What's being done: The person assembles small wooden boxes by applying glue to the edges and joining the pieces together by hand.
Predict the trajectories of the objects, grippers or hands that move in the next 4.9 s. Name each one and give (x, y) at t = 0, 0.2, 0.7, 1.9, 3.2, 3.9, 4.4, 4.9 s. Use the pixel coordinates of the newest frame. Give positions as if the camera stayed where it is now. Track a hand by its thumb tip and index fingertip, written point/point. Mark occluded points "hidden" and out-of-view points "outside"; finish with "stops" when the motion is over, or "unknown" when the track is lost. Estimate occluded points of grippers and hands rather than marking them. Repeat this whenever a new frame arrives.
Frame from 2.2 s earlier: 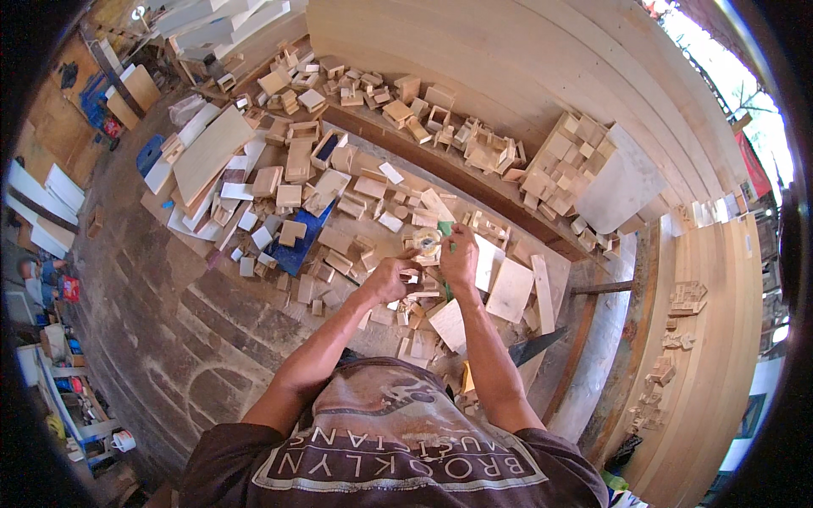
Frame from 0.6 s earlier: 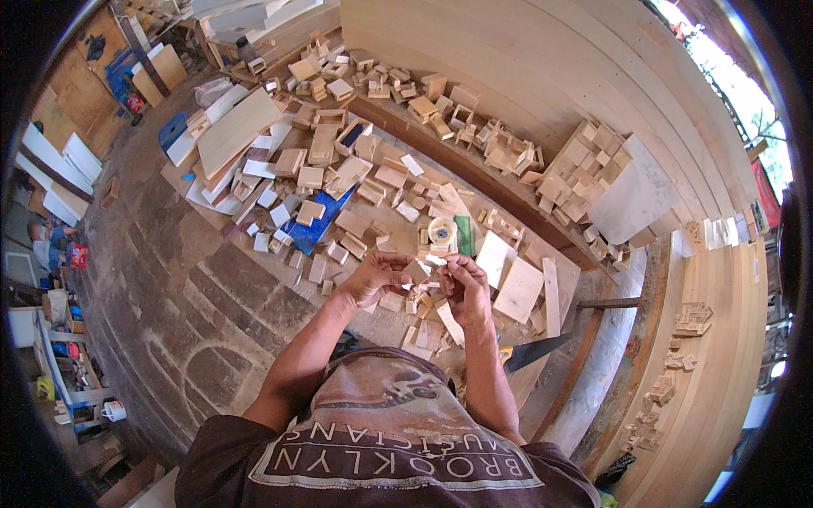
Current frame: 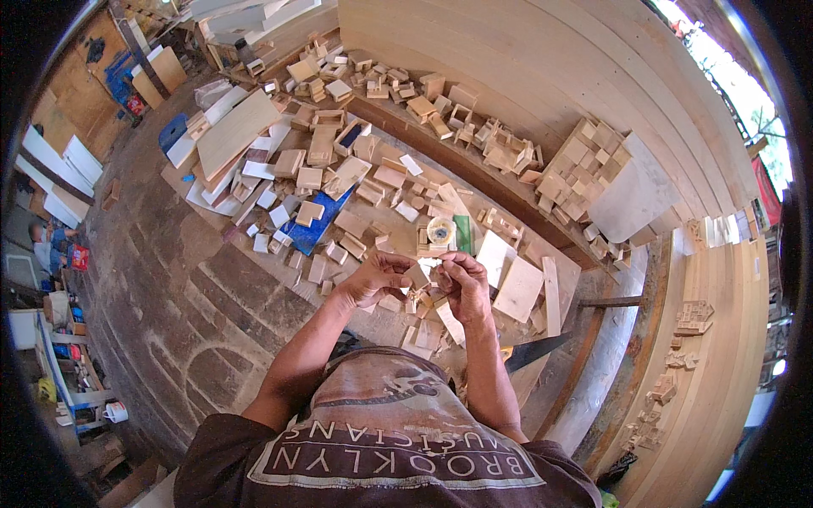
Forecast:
small flat wooden panel: (417, 274) (417, 275) (415, 275) (410, 273) (410, 286) (408, 286) (405, 283) (405, 261)
thin glue applicator stick: (432, 262) (434, 262) (434, 268) (438, 273) (427, 274) (429, 277) (428, 281) (435, 269)
left hand: (405, 280)/(417, 264) (406, 281)/(418, 266) (403, 281)/(414, 264) (399, 279)/(410, 263) (398, 294)/(412, 278) (394, 293)/(408, 275) (394, 291)/(407, 273) (399, 270)/(398, 251)
right hand: (447, 262)/(445, 256) (450, 261)/(446, 258) (452, 266)/(448, 264) (455, 268)/(450, 275) (445, 272)/(439, 270) (445, 277)/(440, 272) (441, 284)/(437, 276) (450, 282)/(451, 276)

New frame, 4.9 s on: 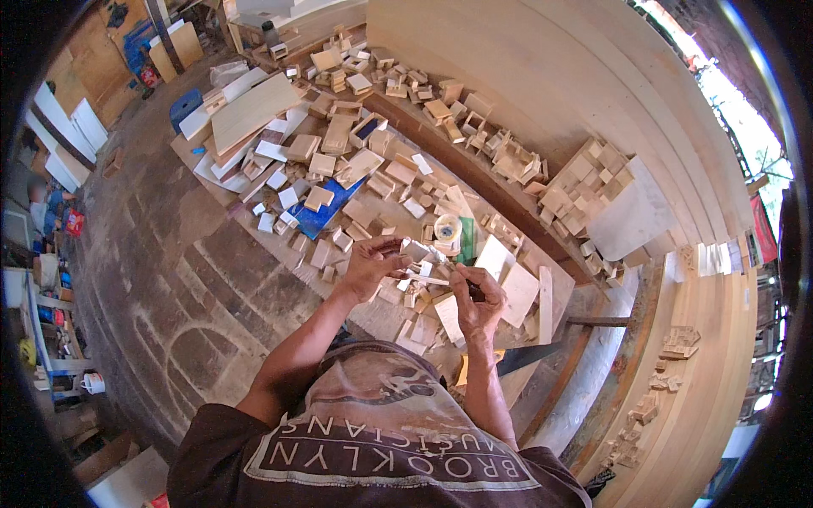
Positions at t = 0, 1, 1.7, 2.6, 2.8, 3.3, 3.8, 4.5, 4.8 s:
small flat wooden panel: (413, 251) (414, 244) (413, 243) (411, 249) (396, 262) (314, 315) (293, 286) (272, 281) (308, 286)
thin glue applicator stick: (443, 260) (433, 255) (454, 248) (460, 246) (465, 231) (458, 229) hidden hidden hidden
small partly assembled wooden box: hidden hidden hidden hidden hidden hidden hidden (324, 272) (353, 308)
left hand: (407, 259)/(407, 241) (406, 252)/(404, 232) (412, 258)/(409, 232) (411, 263)/(407, 236) (388, 272)/(387, 252) (316, 314)/(315, 307) (288, 286)/(289, 281) (266, 283)/(269, 279) (300, 286)/(306, 281)
right hand: (456, 275)/(457, 269) (438, 275)/(442, 270) (470, 256)/(468, 249) (472, 251)/(471, 246) (476, 235)/(477, 234) (455, 233)/(459, 223) (336, 272)/(345, 267) (319, 274)/(334, 265) (353, 320)/(364, 308)

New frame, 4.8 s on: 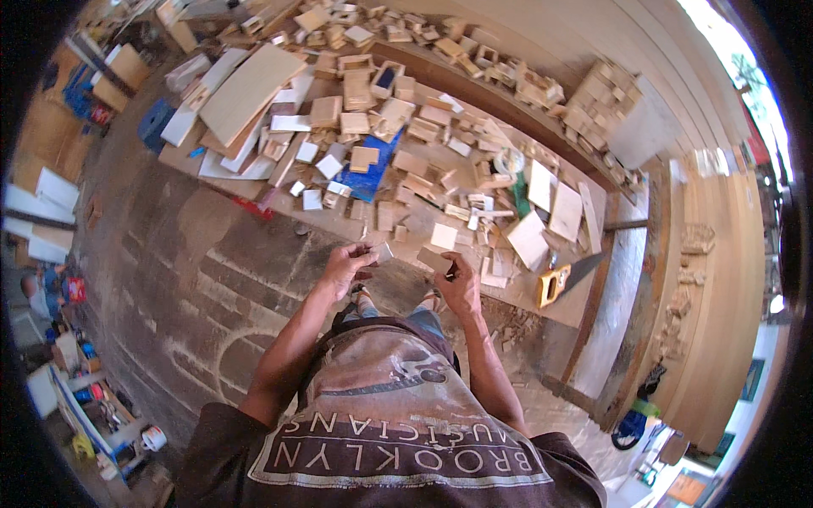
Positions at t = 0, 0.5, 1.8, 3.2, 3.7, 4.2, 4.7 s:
small flat wooden panel: (381, 253) (428, 265) (439, 266) stops
small partly assembled wooden box: (434, 260) (472, 267) (457, 263) (451, 266) stops
left hand: (374, 255)/(375, 248) (426, 265)/(426, 261) (442, 266)/(437, 258) (441, 266)/(438, 259) (440, 265)/(438, 258) (439, 263)/(437, 254) (437, 273)/(442, 261)
right hand: (438, 273)/(444, 257) (473, 277)/(479, 258) (455, 273)/(455, 253) stops

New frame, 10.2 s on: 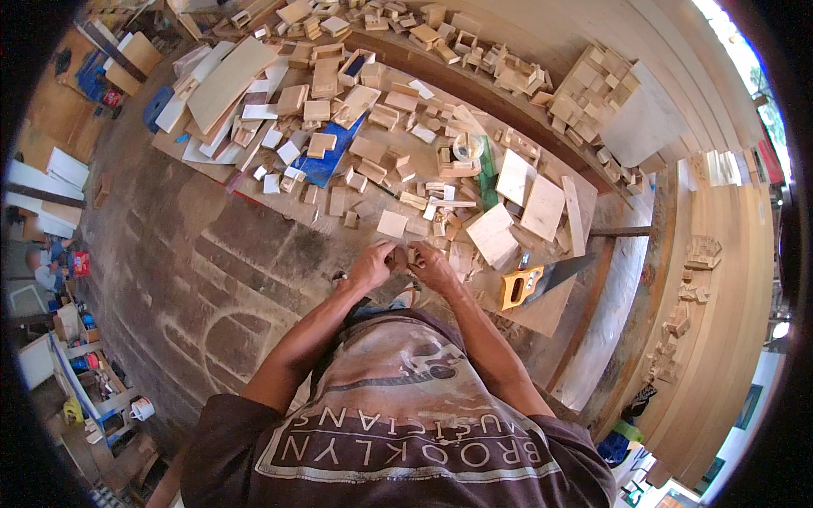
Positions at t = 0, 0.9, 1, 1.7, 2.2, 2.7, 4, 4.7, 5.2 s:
small flat wooden panel: (401, 257) (426, 252) (425, 252) hidden hidden hidden hidden hidden hidden
small partly assembled wooden box: (408, 257) (431, 252) (431, 252) (438, 224) (401, 236) (396, 240) (400, 237) (394, 233) hidden
left hand: (395, 264)/(398, 247) (415, 260)/(418, 240) (415, 260)/(417, 240) (390, 222)/(384, 223) (394, 225)/(391, 231) (395, 227)/(392, 237) (396, 225)/(394, 231) (386, 219)/(386, 231) (337, 237)/(334, 251)
right hand: (409, 266)/(409, 244) (432, 263)/(434, 243) (432, 263)/(434, 243) (433, 229)/(437, 213) (408, 229)/(416, 227) (404, 237)/(403, 241) (408, 236)/(409, 241) (406, 228)/(411, 232) (416, 243)/(421, 242)

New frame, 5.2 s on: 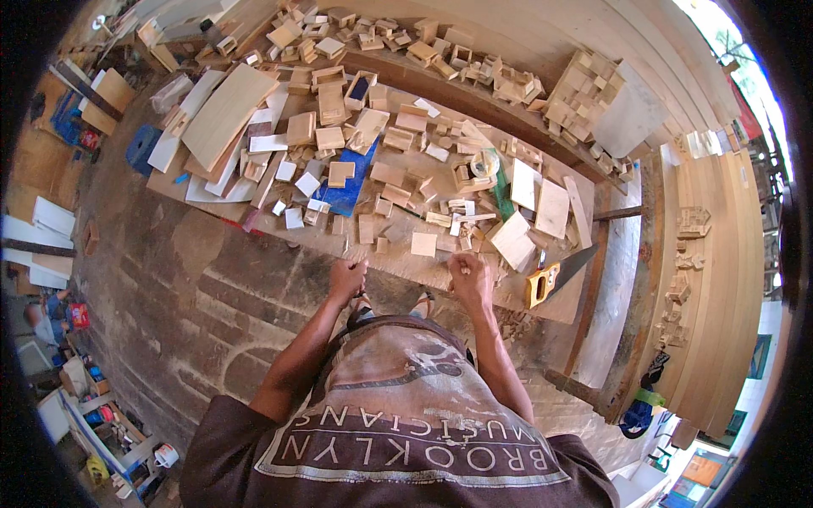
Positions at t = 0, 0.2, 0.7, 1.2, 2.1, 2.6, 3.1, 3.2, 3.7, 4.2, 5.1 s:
small partly assembled wooden box: hidden hidden hidden hidden hidden (383, 245) (378, 246) (380, 250) (367, 250) (395, 262) (431, 245)
left hand: (366, 263)/(365, 277) (363, 269)/(359, 271) (402, 266)/(415, 242) (402, 269)/(415, 244) (403, 268)/(410, 240) (366, 236)/(355, 236) (370, 246)/(366, 230) (378, 252)/(379, 236) (371, 265)/(371, 252) (366, 267)/(368, 249) (423, 257)/(428, 235)
right hand: (451, 260)/(453, 258) (437, 275)/(440, 260) (422, 264)/(421, 240) (414, 267)/(420, 240) (422, 266)/(423, 239) (417, 258)/(419, 245) (390, 265)/(391, 248) (388, 257)/(391, 236) (389, 238)/(391, 233) (394, 260)/(395, 250) (433, 248)/(432, 234)

